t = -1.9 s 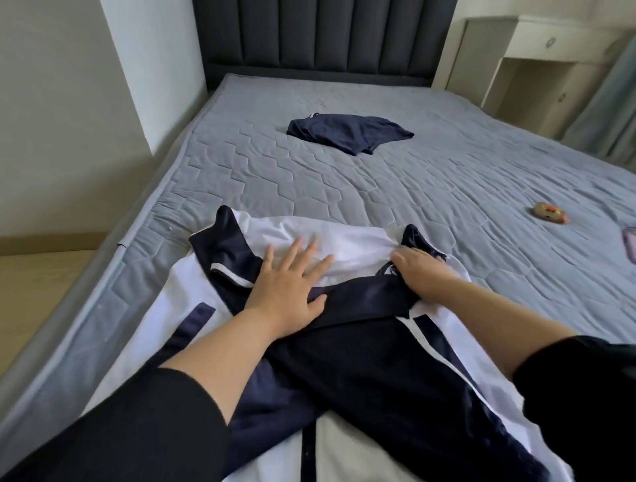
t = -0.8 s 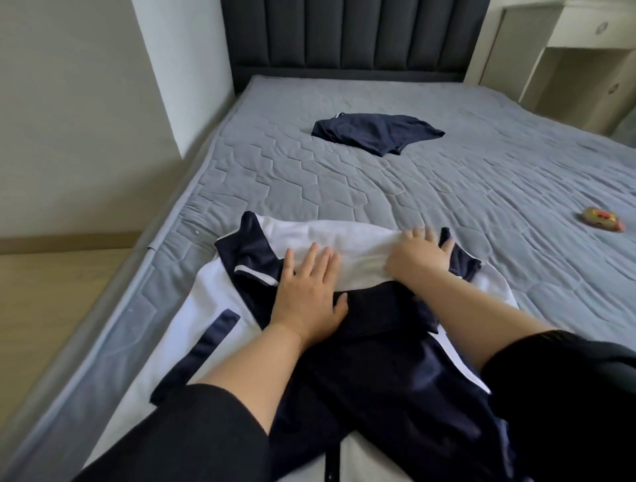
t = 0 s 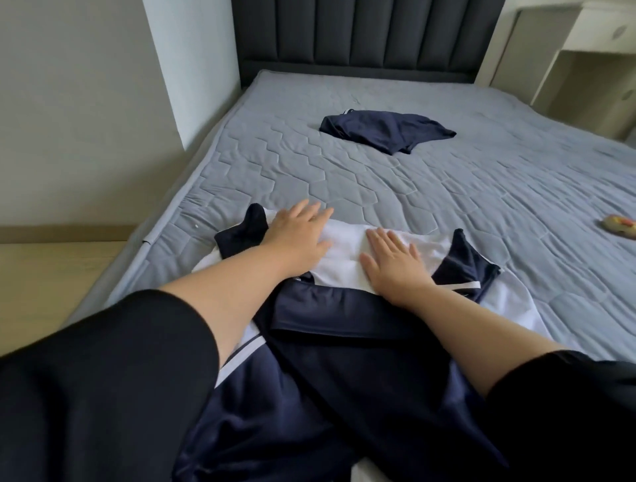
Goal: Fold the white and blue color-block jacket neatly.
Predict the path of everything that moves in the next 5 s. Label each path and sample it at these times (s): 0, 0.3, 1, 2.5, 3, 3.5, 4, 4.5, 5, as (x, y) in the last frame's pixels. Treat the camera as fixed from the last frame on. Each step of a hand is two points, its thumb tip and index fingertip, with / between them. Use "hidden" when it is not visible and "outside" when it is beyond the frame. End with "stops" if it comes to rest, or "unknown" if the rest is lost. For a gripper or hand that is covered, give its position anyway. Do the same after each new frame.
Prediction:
white and navy color-block jacket: (353, 358) (359, 361) (355, 308) (356, 383) (358, 360) (371, 361) (373, 371) (368, 363) (364, 359)
left hand: (327, 240)/(329, 207) (322, 261)/(328, 219) (272, 152)/(285, 147) (193, 457)/(199, 443) (313, 331)/(310, 289) (244, 293)/(236, 273) (222, 263)/(210, 254) (186, 259)/(176, 265) (175, 247)/(173, 261)
right hand: (362, 253)/(369, 229) (376, 257)/(392, 225) (449, 161)/(434, 149) (495, 466)/(461, 444) (422, 350)/(431, 312) (332, 300)/(339, 269) (293, 304)/(302, 273) (291, 300)/(297, 301) (292, 301)/(299, 301)

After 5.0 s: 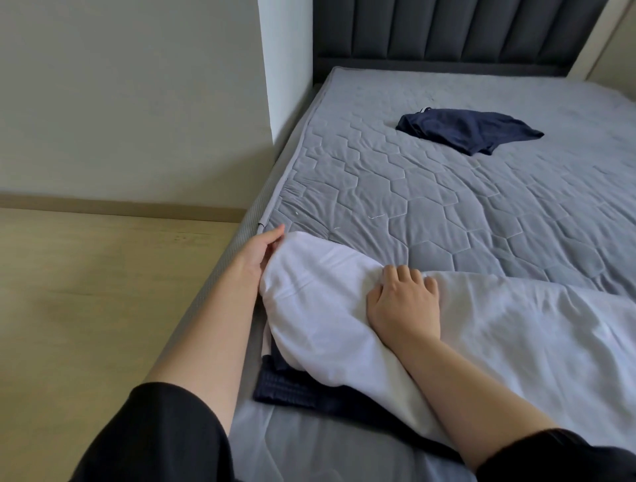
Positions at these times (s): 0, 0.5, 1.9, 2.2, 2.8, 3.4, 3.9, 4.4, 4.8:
white and navy color-block jacket: (447, 343) (446, 349) (447, 343) (452, 344) (453, 349) (455, 359) (415, 350) (512, 345) (498, 347)
left hand: (284, 229)/(286, 240) (292, 238)/(299, 248) (287, 250)/(294, 245) (274, 232)/(286, 236) (301, 260)/(279, 245) (300, 310)/(301, 307) (268, 285)/(254, 286) (586, 297)/(569, 307) (486, 330)/(481, 303)
right hand: (381, 285)/(385, 286) (381, 284)/(385, 284) (386, 278)/(389, 282) (389, 278)/(393, 279) (362, 294)/(384, 263) (415, 320)/(431, 291) (377, 289)/(363, 288) (556, 313)/(513, 303) (537, 354)/(529, 338)

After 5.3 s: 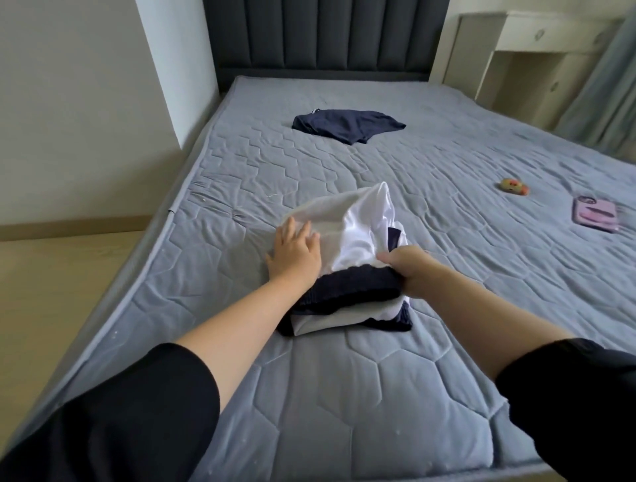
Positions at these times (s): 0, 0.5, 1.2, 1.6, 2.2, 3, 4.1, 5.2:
white and navy color-block jacket: (345, 260) (347, 268) (347, 271) (344, 271) (346, 273) (344, 269) (340, 276) (346, 280)
left hand: (313, 231)/(308, 219) (355, 242)/(345, 265) (362, 253)/(356, 231) (359, 250)/(355, 231) (361, 258)/(353, 232) (316, 236)/(315, 249) (313, 268)/(285, 235) (327, 269)/(323, 237)
right hand: (374, 260)/(371, 262) (387, 222)/(396, 238) (408, 221)/(419, 244) (372, 262)/(389, 272) (402, 272)/(403, 277) (375, 250)/(377, 269) (366, 273)/(389, 266) (346, 258)/(344, 232)

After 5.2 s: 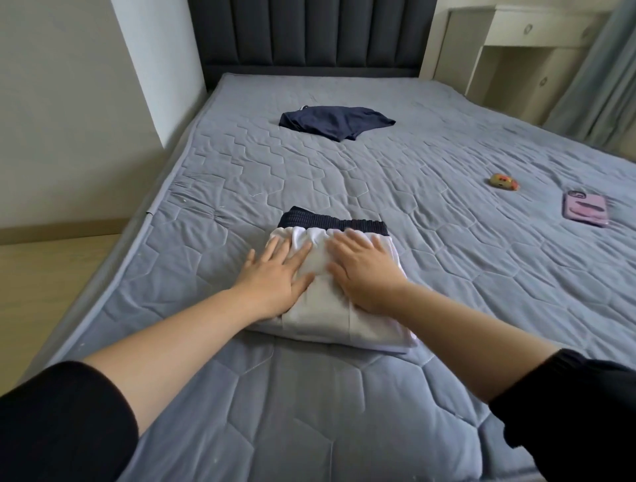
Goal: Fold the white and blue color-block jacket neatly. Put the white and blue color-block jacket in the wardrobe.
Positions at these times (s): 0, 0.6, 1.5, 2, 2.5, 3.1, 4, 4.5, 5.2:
white and navy color-block jacket: (330, 282) (334, 284) (334, 253) (295, 143) hidden hidden hidden hidden hidden
left hand: (310, 272)/(306, 238) (307, 275)/(305, 245) (305, 249)/(303, 218) (271, 139)/(267, 129) outside unknown
right hand: (330, 260)/(328, 232) (376, 256)/(398, 271) (355, 229)/(357, 230) (300, 131)/(303, 123) outside unknown

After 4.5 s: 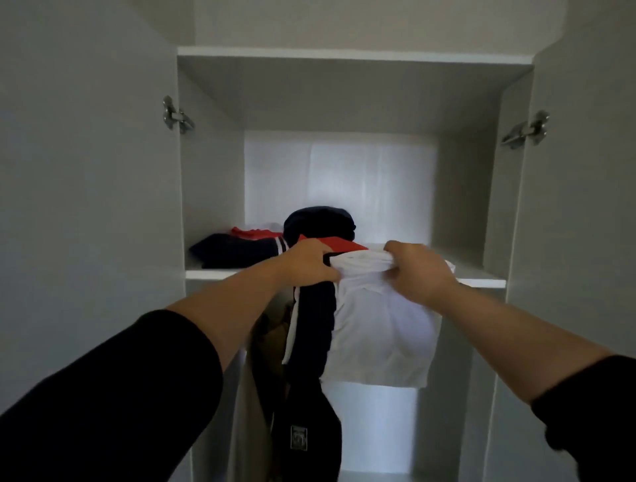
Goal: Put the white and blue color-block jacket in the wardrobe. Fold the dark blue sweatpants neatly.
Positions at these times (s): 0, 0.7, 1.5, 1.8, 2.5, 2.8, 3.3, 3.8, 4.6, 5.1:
white and navy color-block jacket: (366, 320) (402, 237) (387, 228) (386, 228) (393, 238) (393, 238) (393, 238) hidden hidden hidden
left hand: (336, 276)/(335, 279) (379, 244)/(375, 249) (390, 246)/(387, 235) (386, 249)/(382, 235) (423, 246)/(421, 226) (476, 279)/(476, 243) unknown
right hand: (394, 269)/(388, 264) (412, 228)/(421, 224) (394, 250)/(393, 236) (393, 250)/(392, 236) (439, 240)/(451, 221) (509, 278)/(529, 246) unknown

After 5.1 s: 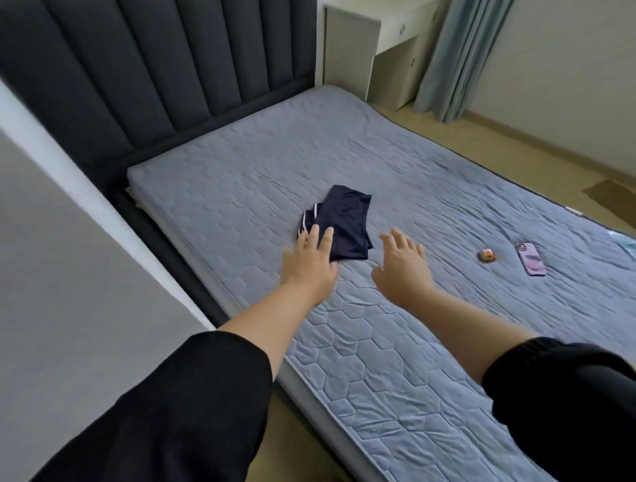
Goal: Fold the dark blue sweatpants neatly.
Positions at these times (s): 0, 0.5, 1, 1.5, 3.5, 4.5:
dark blue sweatpants with white stripes: (340, 223) (340, 223) (334, 230) (341, 238) (226, 274) outside
left hand: (333, 258)/(327, 223) (318, 287)/(317, 270) (319, 266)/(315, 273) (321, 287)/(319, 288) (2, 480)/(56, 431) unknown
right hand: (378, 264)/(383, 232) (352, 282)/(361, 264) (340, 315)/(353, 288) (346, 316)/(354, 291) outside/(32, 47) unknown

